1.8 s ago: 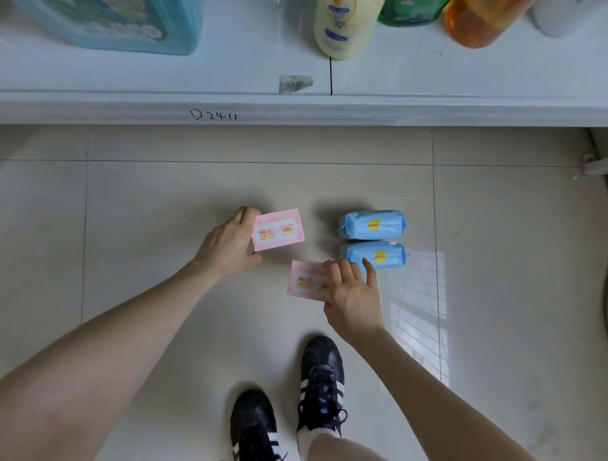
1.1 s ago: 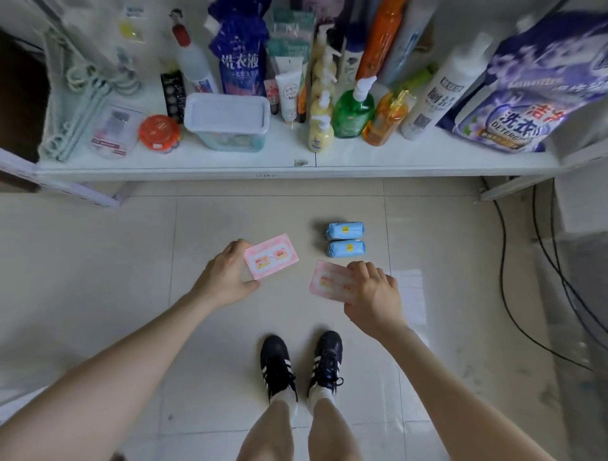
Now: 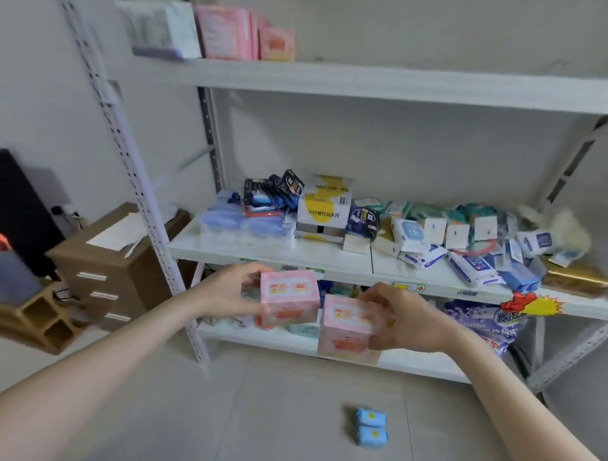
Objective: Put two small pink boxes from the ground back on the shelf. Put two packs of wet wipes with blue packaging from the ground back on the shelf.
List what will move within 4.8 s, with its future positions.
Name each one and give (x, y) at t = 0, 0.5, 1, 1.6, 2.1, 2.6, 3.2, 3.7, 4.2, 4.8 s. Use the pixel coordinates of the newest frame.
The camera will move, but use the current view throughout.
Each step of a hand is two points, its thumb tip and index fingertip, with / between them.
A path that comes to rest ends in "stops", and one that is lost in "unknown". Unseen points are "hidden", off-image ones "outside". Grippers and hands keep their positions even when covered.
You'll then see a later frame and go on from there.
small pink box: (290, 298) (246, 161) (261, 15) outside (276, 32) (273, 48) hidden hidden hidden hidden
small pink box: (351, 329) (323, 214) (322, 91) (301, 32) (302, 43) (293, 54) (274, 53) stops
left hand: (271, 313)/(277, 277) (210, 170)/(225, 137) (235, 13)/outside outside (263, 22)/(270, 17) (263, 38)/(269, 33) (256, 31)/(264, 39) (258, 35)/(266, 33) (259, 30)/(264, 13) (249, 91)/(242, 50)
right hand: (366, 344)/(360, 300) (343, 228)/(335, 180) (343, 98)/(337, 60) (313, 40)/(315, 13) (312, 45)/(312, 26) (303, 48)/(304, 36) (282, 49)/(290, 34) (280, 49)/(290, 33) (280, 42)/(298, 23) (284, 87)/(296, 55)

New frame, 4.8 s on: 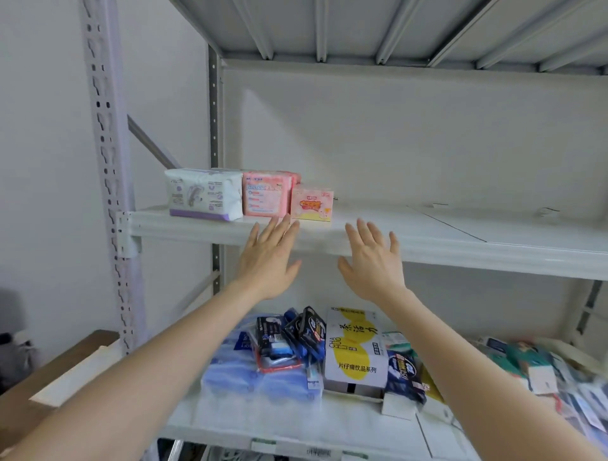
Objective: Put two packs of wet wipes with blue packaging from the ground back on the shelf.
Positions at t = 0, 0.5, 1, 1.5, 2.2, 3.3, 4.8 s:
left hand: (301, 256)/(295, 215) (326, 409)/(314, 352) outside outside outside outside outside
right hand: (341, 252)/(351, 221) (381, 404)/(392, 352) outside outside outside outside outside

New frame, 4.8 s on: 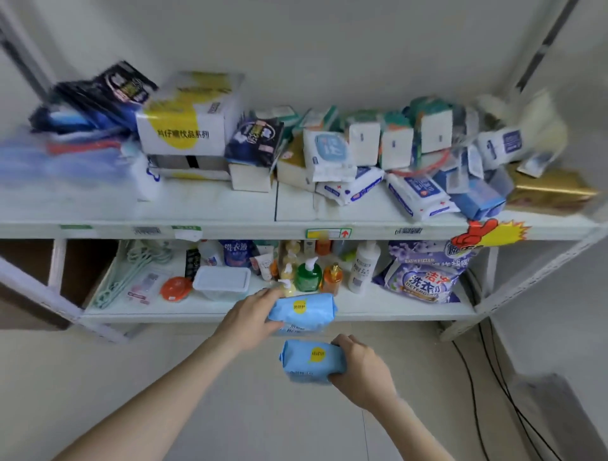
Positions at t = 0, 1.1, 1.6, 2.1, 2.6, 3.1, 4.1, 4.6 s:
blue wet wipes pack: (302, 312) hidden hidden hidden hidden outside outside hidden
blue wet wipes pack: (313, 360) hidden hidden hidden hidden outside outside outside

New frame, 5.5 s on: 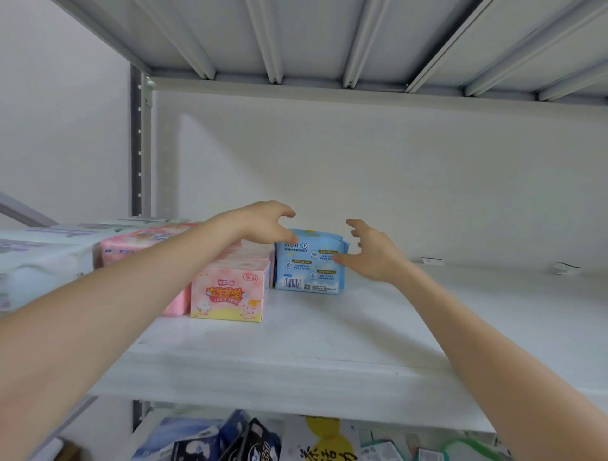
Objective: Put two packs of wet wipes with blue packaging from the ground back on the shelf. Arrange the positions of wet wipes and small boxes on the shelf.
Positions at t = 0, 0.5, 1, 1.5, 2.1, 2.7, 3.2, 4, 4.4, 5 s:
white and purple pack: (40, 276) (40, 276) (40, 276) (40, 276) (40, 276) (46, 279) (45, 276) (3, 280) outside outside
left hand: (298, 235)/(294, 209) (309, 285)/(302, 238) (220, 457)/(220, 360) outside outside outside outside/(8, 241) outside outside (14, 333)/outside
right hand: (332, 255)/(348, 219) (365, 284)/(381, 242) (334, 427)/(356, 341) outside outside (1, 295)/(72, 230) (11, 284)/(76, 232) outside/(66, 232) (11, 326)/(76, 254) (106, 343)/(170, 259)

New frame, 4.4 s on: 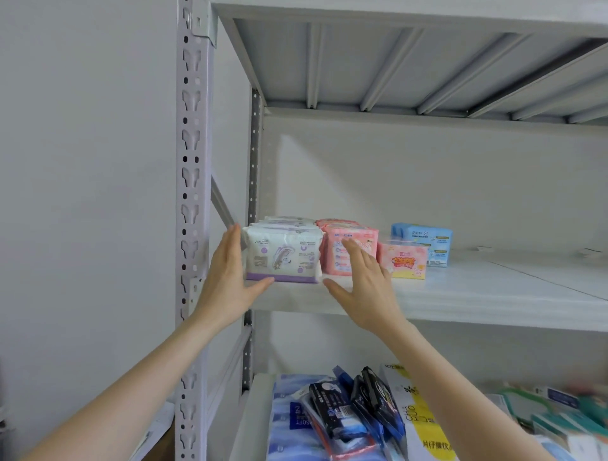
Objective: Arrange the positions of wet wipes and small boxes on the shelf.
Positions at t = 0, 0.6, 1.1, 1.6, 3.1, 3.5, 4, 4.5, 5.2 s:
large pink soft pack: (350, 250) (350, 250) (350, 250) (349, 250) (339, 257) stops
left hand: (273, 276)/(234, 222) (363, 270)/(344, 200) (348, 239)/(338, 197) (343, 242)/(337, 220) (407, 270)/(388, 222) (396, 256)/(381, 218) (392, 259)/(380, 241) (392, 259)/(384, 241) (393, 260)/(382, 235)
right hand: (326, 273)/(345, 234) (402, 275)/(420, 234) (374, 243)/(383, 207) (361, 247)/(363, 222) (459, 249)/(460, 231) (433, 265)/(429, 239) (416, 270)/(404, 247) stops

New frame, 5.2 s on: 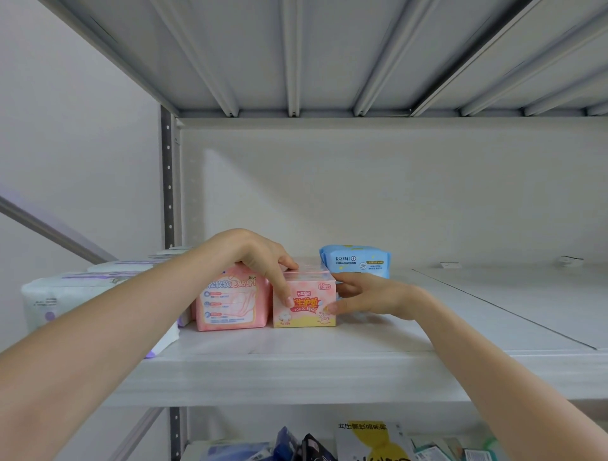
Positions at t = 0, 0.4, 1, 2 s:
left hand: (294, 305)/(298, 265) (303, 295)/(301, 261) (364, 260)/(351, 223) (345, 264)/(332, 251)
right hand: (325, 310)/(315, 281) (330, 311)/(332, 274) (418, 275)/(414, 236) (377, 275)/(370, 254)

